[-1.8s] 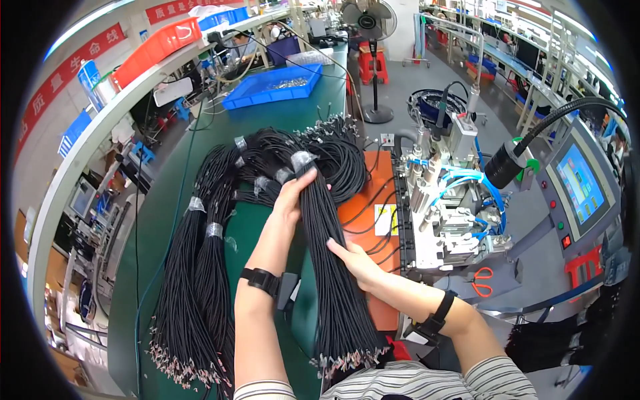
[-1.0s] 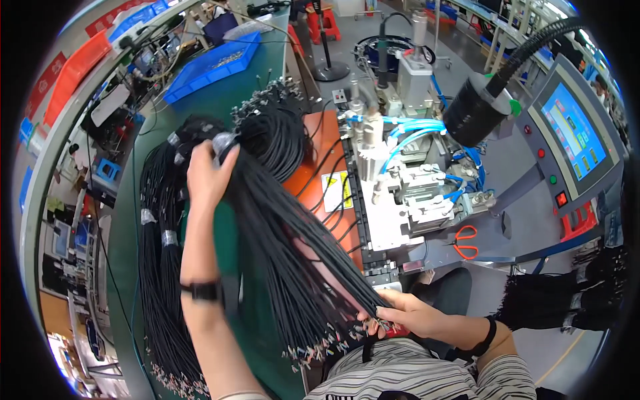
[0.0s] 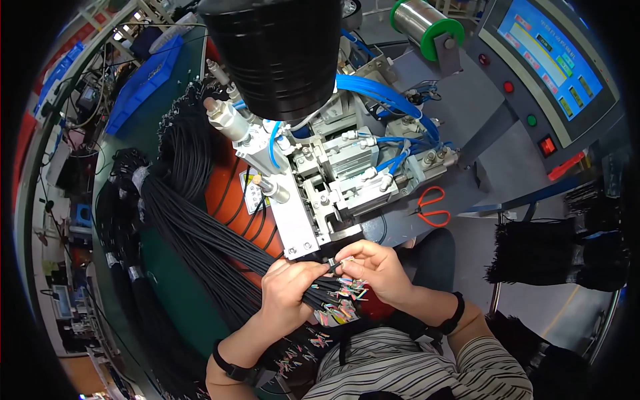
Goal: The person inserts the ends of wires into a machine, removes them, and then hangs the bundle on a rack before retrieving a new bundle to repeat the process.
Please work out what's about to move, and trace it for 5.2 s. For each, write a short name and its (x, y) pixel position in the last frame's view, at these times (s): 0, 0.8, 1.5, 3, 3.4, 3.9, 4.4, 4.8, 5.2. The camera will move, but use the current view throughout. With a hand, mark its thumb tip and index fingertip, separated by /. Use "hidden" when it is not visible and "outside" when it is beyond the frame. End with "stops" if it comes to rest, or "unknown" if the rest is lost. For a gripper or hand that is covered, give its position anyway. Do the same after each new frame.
left hand: (326, 287)/(325, 268) (325, 292)/(332, 271) (326, 290)/(319, 278) (320, 290)/(325, 263) (317, 296)/(324, 266) (321, 291)/(331, 266) (308, 294)/(316, 267) (304, 291)/(308, 269) (327, 289)/(323, 276)
right hand: (345, 264)/(338, 257) (337, 278)/(330, 272) (328, 286)/(318, 266) (345, 265)/(348, 263) (343, 266)/(343, 263) (340, 266)/(343, 259) (339, 262)/(341, 258) (344, 284)/(337, 277) (341, 275)/(331, 267)

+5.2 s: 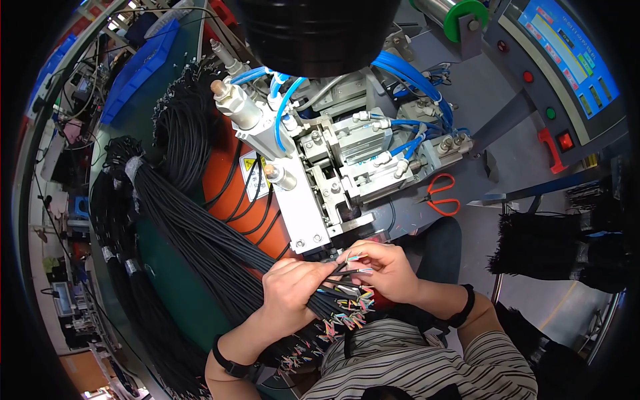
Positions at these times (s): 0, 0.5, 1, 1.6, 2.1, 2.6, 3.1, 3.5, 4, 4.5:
left hand: (336, 281)/(332, 268) (335, 289)/(336, 268) (335, 286)/(332, 269) (335, 282)/(331, 267) (326, 282)/(332, 256) (324, 285)/(333, 255) (328, 284)/(339, 257) unknown
right hand: (350, 266)/(339, 258) (340, 259)/(336, 251) (344, 272)/(334, 261) (349, 269)/(338, 262) (353, 257)/(356, 254) stops

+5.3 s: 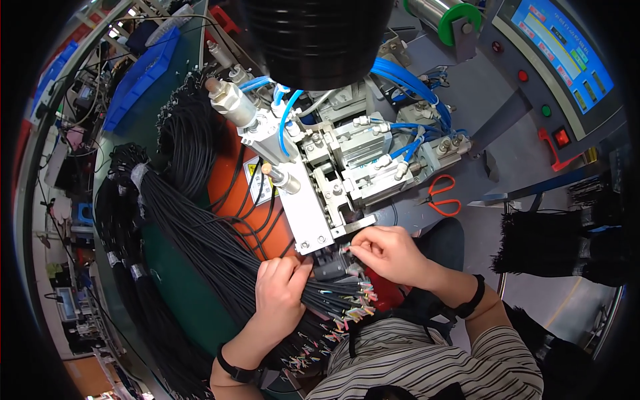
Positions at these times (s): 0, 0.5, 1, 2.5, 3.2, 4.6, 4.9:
left hand: (305, 286)/(310, 261) (331, 287)/(335, 260) (333, 289)/(341, 265) (328, 300)/(330, 276) (331, 293)/(332, 263) (324, 284)/(333, 254) (309, 283)/(309, 260)
right hand: (355, 251)/(358, 247) (354, 258)/(344, 244) (347, 265)/(339, 254) (345, 271)/(332, 268) (347, 261)/(357, 259) (350, 253)/(351, 246) (353, 262)/(353, 255)

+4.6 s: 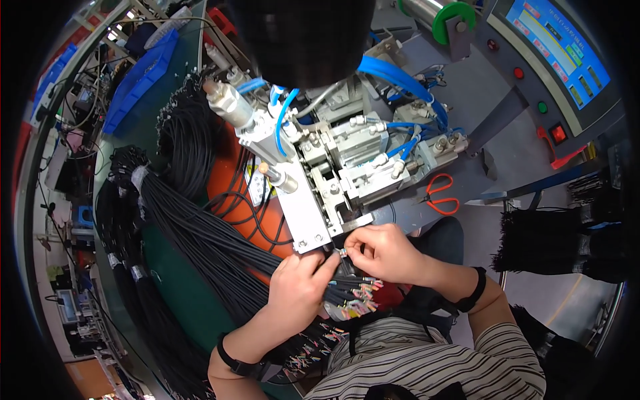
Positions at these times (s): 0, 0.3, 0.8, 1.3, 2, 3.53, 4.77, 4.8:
left hand: (323, 285)/(332, 254) (309, 283)/(308, 260) (331, 289)/(333, 267) (332, 293)/(337, 265) (336, 282)/(331, 272) stops
right hand: (349, 254)/(350, 247) (352, 262)/(352, 255) (343, 271)/(333, 259) (350, 263)/(350, 257) (342, 279)/(334, 261) (350, 270)/(347, 266) (344, 273)/(343, 276) (345, 273)/(343, 275)

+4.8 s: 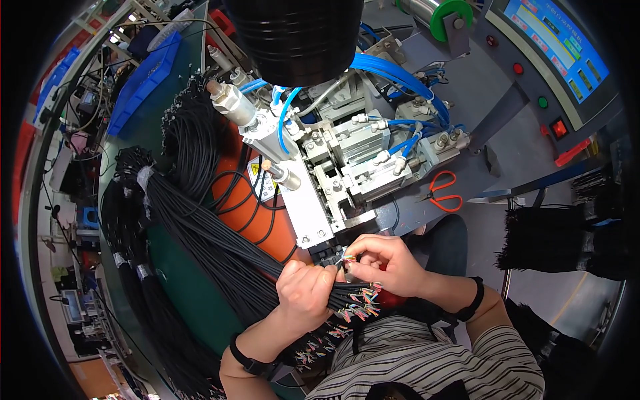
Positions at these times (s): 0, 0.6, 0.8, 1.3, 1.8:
left hand: (341, 280)/(334, 271) (339, 278)/(339, 264) (335, 280)/(338, 259) (331, 284)/(337, 252) (331, 284)/(343, 253)
right hand: (349, 267)/(347, 270) (354, 264)/(356, 264) (357, 255)/(360, 254) (355, 249)/(357, 246) (355, 256)/(355, 247)

